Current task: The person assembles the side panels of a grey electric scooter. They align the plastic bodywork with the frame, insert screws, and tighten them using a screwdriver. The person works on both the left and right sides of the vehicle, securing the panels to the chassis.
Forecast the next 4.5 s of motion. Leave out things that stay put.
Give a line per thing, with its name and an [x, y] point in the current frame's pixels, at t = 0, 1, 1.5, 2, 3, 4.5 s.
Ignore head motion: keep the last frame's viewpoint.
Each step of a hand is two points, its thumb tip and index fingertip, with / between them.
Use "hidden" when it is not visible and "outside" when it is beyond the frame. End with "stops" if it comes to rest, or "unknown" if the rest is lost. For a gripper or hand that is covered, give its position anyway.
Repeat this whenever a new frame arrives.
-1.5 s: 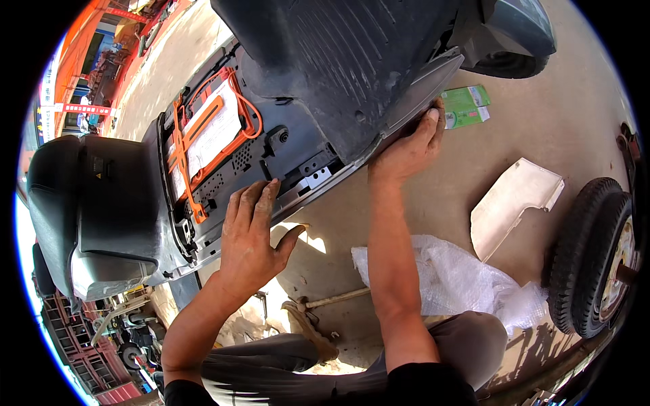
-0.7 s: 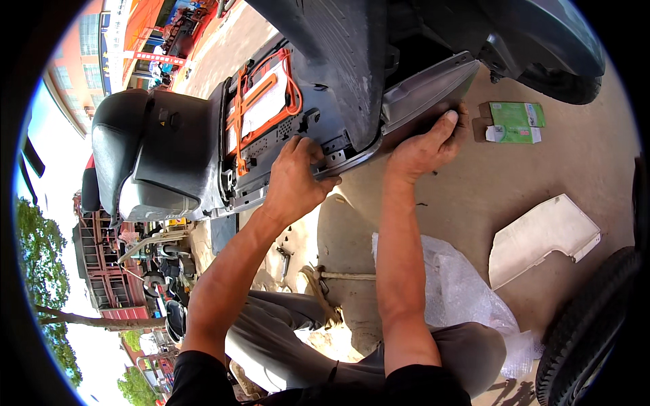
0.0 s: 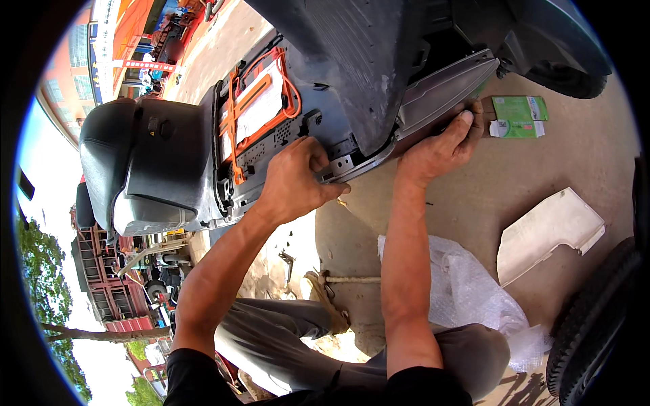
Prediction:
long grey plastic scooter side panel: [340, 178] [335, 176] [336, 175] [336, 175] [329, 178] [313, 193]
left hand: [340, 189]/[318, 166] [341, 189]/[319, 166] [343, 183]/[324, 151] [342, 182]/[332, 133] [348, 180]/[331, 122] [270, 207]/[263, 183]
right hand: [469, 113]/[468, 97] [476, 112]/[470, 95] [476, 111]/[473, 96] [483, 106]/[473, 91] [482, 106]/[469, 92] [480, 89]/[508, 98]

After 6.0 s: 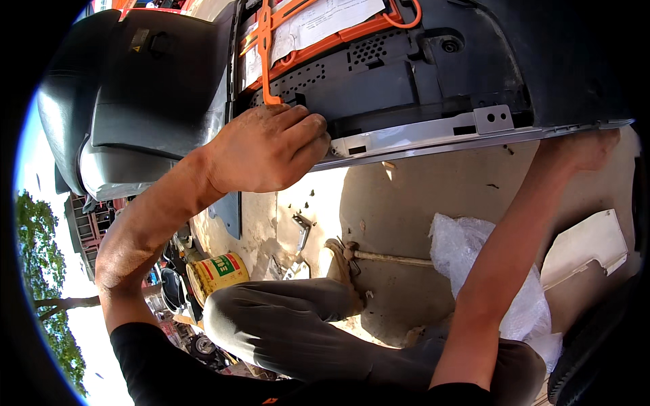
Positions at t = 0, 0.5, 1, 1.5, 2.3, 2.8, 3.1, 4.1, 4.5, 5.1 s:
long grey plastic scooter side panel: [355, 152] [341, 153] [361, 150] [330, 149] [335, 150] [330, 143] [335, 141] [292, 154] [295, 151] [273, 157]
left hand: [304, 150]/[321, 132] [330, 120]/[334, 110] [333, 119]/[351, 115] [323, 179]/[302, 138] [325, 168]/[304, 142] [320, 164]/[287, 93] [329, 162]/[290, 93] [270, 174]/[285, 161] [258, 173]/[281, 147] [255, 171]/[259, 158]

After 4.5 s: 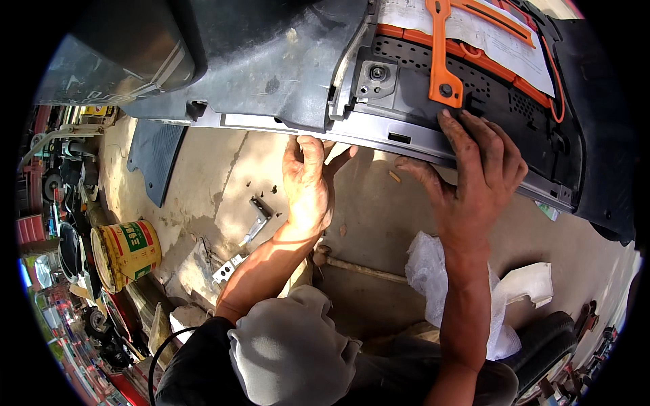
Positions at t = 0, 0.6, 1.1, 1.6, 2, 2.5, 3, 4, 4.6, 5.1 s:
long grey plastic scooter side panel: [381, 134] [324, 122] [268, 126] [225, 145] [222, 141] [225, 132] [225, 133] [222, 136] [221, 140] [217, 132]
left hand: [295, 134]/[321, 112] [276, 128]/[259, 111] [230, 117]/[230, 90] [217, 124]/[220, 97] [211, 122]/[220, 94] [217, 121]/[229, 91] [219, 123]/[225, 92] [187, 112]/[195, 96] [174, 104]/[180, 88] [174, 113]/[183, 90]
right hand: [407, 162]/[444, 112] [401, 156]/[429, 107] [335, 142]/[313, 103] [212, 103]/[175, 80] [217, 94]/[182, 77] [236, 101]/[196, 83] [237, 94]/[193, 84] [237, 91]/[208, 83] [238, 92]/[212, 74] [248, 91]/[222, 78]

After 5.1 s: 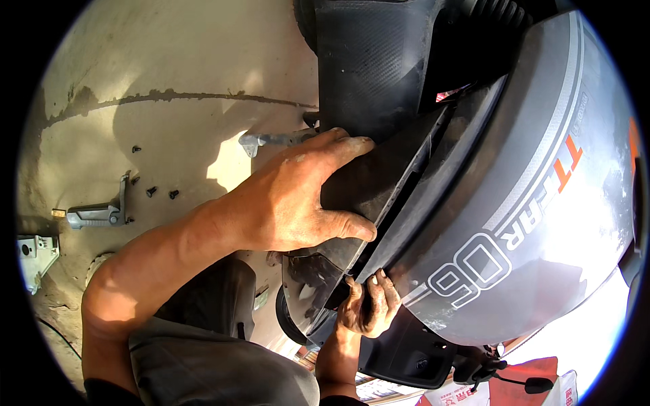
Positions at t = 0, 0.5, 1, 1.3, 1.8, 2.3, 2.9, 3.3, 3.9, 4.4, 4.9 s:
long grey plastic scooter side panel: [320, 269] [320, 273] [325, 288] [315, 269] [303, 295] [303, 303] [298, 297] [288, 258] [327, 301] [313, 288] [311, 272]
left hand: [366, 238]/[362, 143] [360, 241]/[363, 137] [353, 217]/[333, 127] [352, 214]/[327, 124] [332, 160]/[321, 110] [353, 166]/[327, 100] [350, 179]/[327, 113] [339, 183]/[320, 150] [332, 232]/[321, 154] [337, 256]/[323, 164] [336, 260]/[317, 180]
right hand: [347, 275]/[368, 278] [346, 273]/[370, 277] [269, 328]/[274, 326] [298, 340]/[299, 335] [314, 341]/[311, 330] [318, 334]/[312, 324] [316, 323]/[310, 316] [307, 332]/[303, 321] [344, 317]/[358, 316] [399, 294]/[410, 299] [409, 312]/[418, 311]

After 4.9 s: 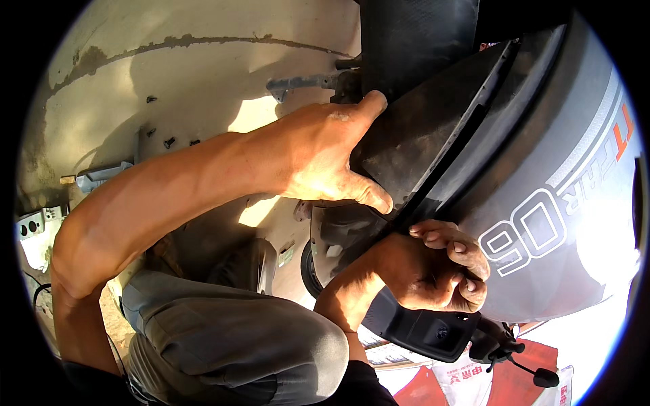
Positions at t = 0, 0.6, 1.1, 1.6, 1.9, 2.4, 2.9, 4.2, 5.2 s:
long grey plastic scooter side panel: [350, 225] [364, 229] [343, 236] [365, 210] [368, 204] [401, 166] [391, 170] [363, 187] [361, 172]
left hand: [379, 213]/[358, 122] [377, 210]/[347, 114] [338, 186]/[335, 113] [341, 241]/[358, 200] [330, 241]/[346, 203] [389, 164]/[423, 98] [536, 86]/[521, 48] [560, 106]/[529, 72] [559, 102]/[518, 68]
right hand: [457, 279]/[466, 278] [456, 278]/[457, 276] [449, 263]/[450, 256] [453, 264]/[448, 262] [456, 269]/[449, 264] [452, 267]/[451, 262] [444, 262]/[443, 258] [478, 162]/[538, 126] [486, 178]/[501, 132]

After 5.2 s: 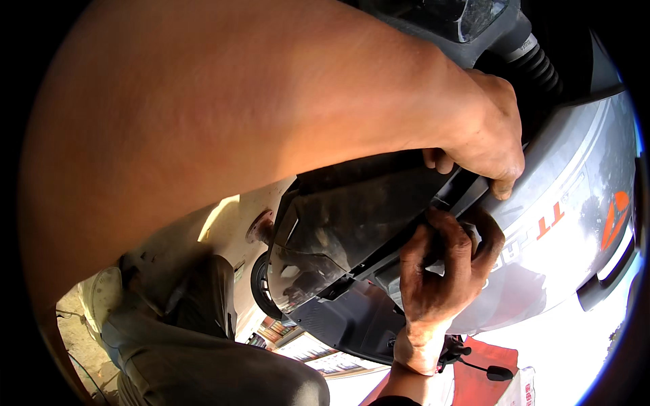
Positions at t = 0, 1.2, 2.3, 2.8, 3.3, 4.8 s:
long grey plastic scooter side panel: [330, 239] [344, 233] [335, 241] [354, 249] [343, 271] [297, 268]
left hand: [493, 195]/[466, 165] [414, 224]/[432, 182] [416, 218]/[431, 183] [407, 221]/[446, 157] [389, 215]/[420, 180] [426, 235]/[387, 204]
right hand: [425, 239]/[440, 214] [425, 264]/[424, 245] [414, 282]/[416, 274] [390, 294]/[381, 276] [337, 329]/[333, 327] [312, 275]/[315, 274]

